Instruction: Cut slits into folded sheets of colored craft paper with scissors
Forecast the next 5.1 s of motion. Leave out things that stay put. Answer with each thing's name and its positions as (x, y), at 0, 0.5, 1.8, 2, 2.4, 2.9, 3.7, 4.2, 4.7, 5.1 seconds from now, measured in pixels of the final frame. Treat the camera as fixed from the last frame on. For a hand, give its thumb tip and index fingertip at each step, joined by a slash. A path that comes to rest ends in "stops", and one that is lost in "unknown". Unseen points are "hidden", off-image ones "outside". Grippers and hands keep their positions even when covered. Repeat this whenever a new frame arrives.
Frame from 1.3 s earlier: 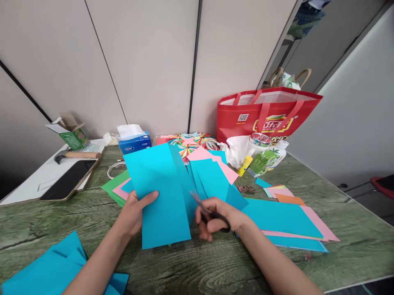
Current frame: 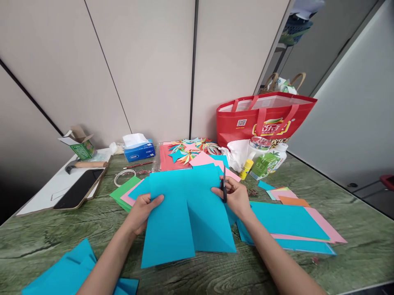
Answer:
black-handled scissors: (224, 188) (222, 186) (203, 216) (199, 219) (201, 217) (197, 202) stops
blue paper sheet with slits: (187, 209) (185, 208) (179, 199) (182, 202) (185, 204) (186, 206) stops
left hand: (165, 197)/(169, 195) (165, 197)/(168, 193) (158, 189)/(158, 181) (160, 191)/(160, 181) (166, 194)/(168, 190) (166, 199)/(168, 194) stops
right hand: (211, 193)/(218, 180) (211, 192)/(214, 185) (205, 223)/(192, 223) (196, 232)/(186, 228) (194, 223)/(182, 215) (191, 224)/(182, 207) (191, 222)/(185, 210) (190, 219)/(184, 212) stops

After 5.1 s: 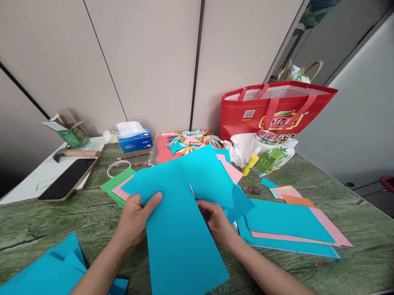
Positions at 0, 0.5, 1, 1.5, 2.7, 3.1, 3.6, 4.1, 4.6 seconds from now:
black-handled scissors: (195, 198) (195, 198) (194, 198) (195, 199) (199, 207) (193, 206) (216, 201) (221, 198) (218, 188)
blue paper sheet with slits: (183, 205) (183, 205) (183, 205) (182, 205) (182, 207) (174, 209) (166, 189) (170, 211) (171, 179)
left hand: (163, 194)/(164, 191) (163, 195)/(165, 191) (162, 195)/(165, 191) (163, 196)/(165, 190) (165, 195)/(166, 191) (155, 187)/(151, 172) (134, 207)/(165, 182) (136, 183)/(149, 183) (145, 179)/(147, 170)
right hand: (187, 218)/(182, 210) (188, 218)/(181, 211) (187, 218)/(182, 212) (188, 219)/(184, 212) (189, 219)/(186, 216) (187, 229)/(180, 216) (203, 202)/(198, 184) (209, 205)/(205, 196) (223, 181)/(208, 178)

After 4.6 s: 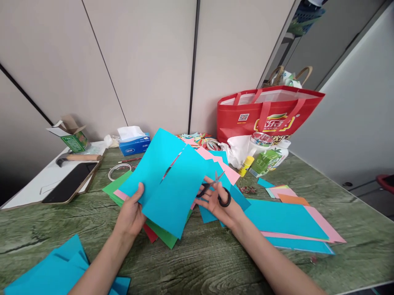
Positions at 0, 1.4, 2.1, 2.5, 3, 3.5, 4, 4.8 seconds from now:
black-handled scissors: (215, 188) (222, 188) (217, 190) (218, 191) (216, 191) (194, 213) stops
blue paper sheet with slits: (171, 180) (157, 167) (166, 176) (171, 178) (149, 164) (148, 161) (157, 165) (157, 164)
left hand: (145, 181)/(147, 173) (159, 188)/(158, 177) (163, 197)/(167, 187) (163, 195)/(166, 186) (152, 185)/(150, 172) (153, 187)/(149, 173) (160, 192)/(162, 192) (160, 195)/(166, 195)
right hand: (219, 181)/(205, 179) (213, 184)/(212, 181) (204, 193)/(206, 188) (206, 190)/(214, 184) (207, 188)/(204, 182) (189, 226)/(184, 215) (189, 226)/(183, 210) (188, 222)/(187, 213)

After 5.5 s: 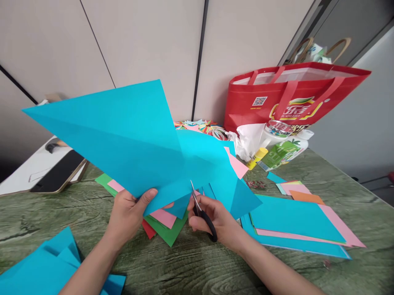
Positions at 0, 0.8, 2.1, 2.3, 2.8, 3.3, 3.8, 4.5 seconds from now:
blue paper sheet with slits: (154, 155) (154, 157) (162, 161) (162, 161) (162, 161) (159, 161) (160, 163) (160, 164)

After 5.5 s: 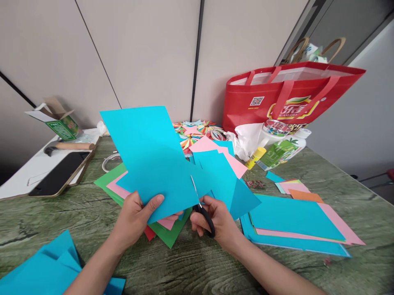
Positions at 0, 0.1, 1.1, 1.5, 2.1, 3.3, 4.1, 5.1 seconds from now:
black-handled scissors: (201, 207) (201, 207) (204, 207) (204, 207) (204, 206) (204, 201) (198, 229) (223, 199)
blue paper sheet with slits: (157, 166) (157, 165) (161, 168) (161, 168) (162, 168) (163, 168) (150, 168) (189, 209)
left hand: (164, 199)/(170, 196) (165, 199)/(171, 196) (170, 201)/(177, 208) (170, 200)/(177, 209) (170, 200)/(177, 208) (170, 197)/(176, 198) (156, 185)/(159, 177) (181, 228)/(186, 213)
right hand: (188, 217)/(195, 213) (189, 217)/(194, 212) (192, 218)/(196, 212) (191, 214)/(198, 213) (191, 215)/(198, 214) (193, 206)/(201, 213) (185, 242)/(185, 226) (203, 200)/(215, 194)

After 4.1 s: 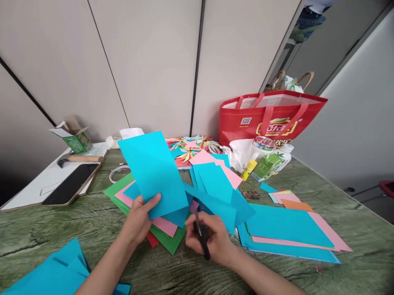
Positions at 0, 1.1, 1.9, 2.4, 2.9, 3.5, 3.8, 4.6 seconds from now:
black-handled scissors: (199, 232) (220, 204) (261, 212) (254, 200) (233, 166) (194, 190) (193, 188) (192, 208)
blue paper sheet with slits: (159, 177) (190, 218) (228, 201) (225, 195) (222, 191) (224, 186) stops
folded blue paper sheet: (169, 211) (169, 211) (169, 211) (169, 211) (169, 211) (169, 211) (158, 193) (170, 199)
left hand: (163, 193)/(164, 186) (185, 229)/(189, 218) (184, 220)/(189, 197) (187, 229)/(197, 226) (182, 235)/(183, 197) (181, 234)/(181, 193) (180, 220)/(172, 186) (173, 207)/(173, 187)
right hand: (188, 244)/(188, 229) (204, 205)/(213, 200) (248, 195)/(253, 196) (240, 194)/(249, 189) (228, 169)/(229, 161) (191, 197)/(191, 185) (186, 192)/(192, 184) (184, 208)/(185, 205)

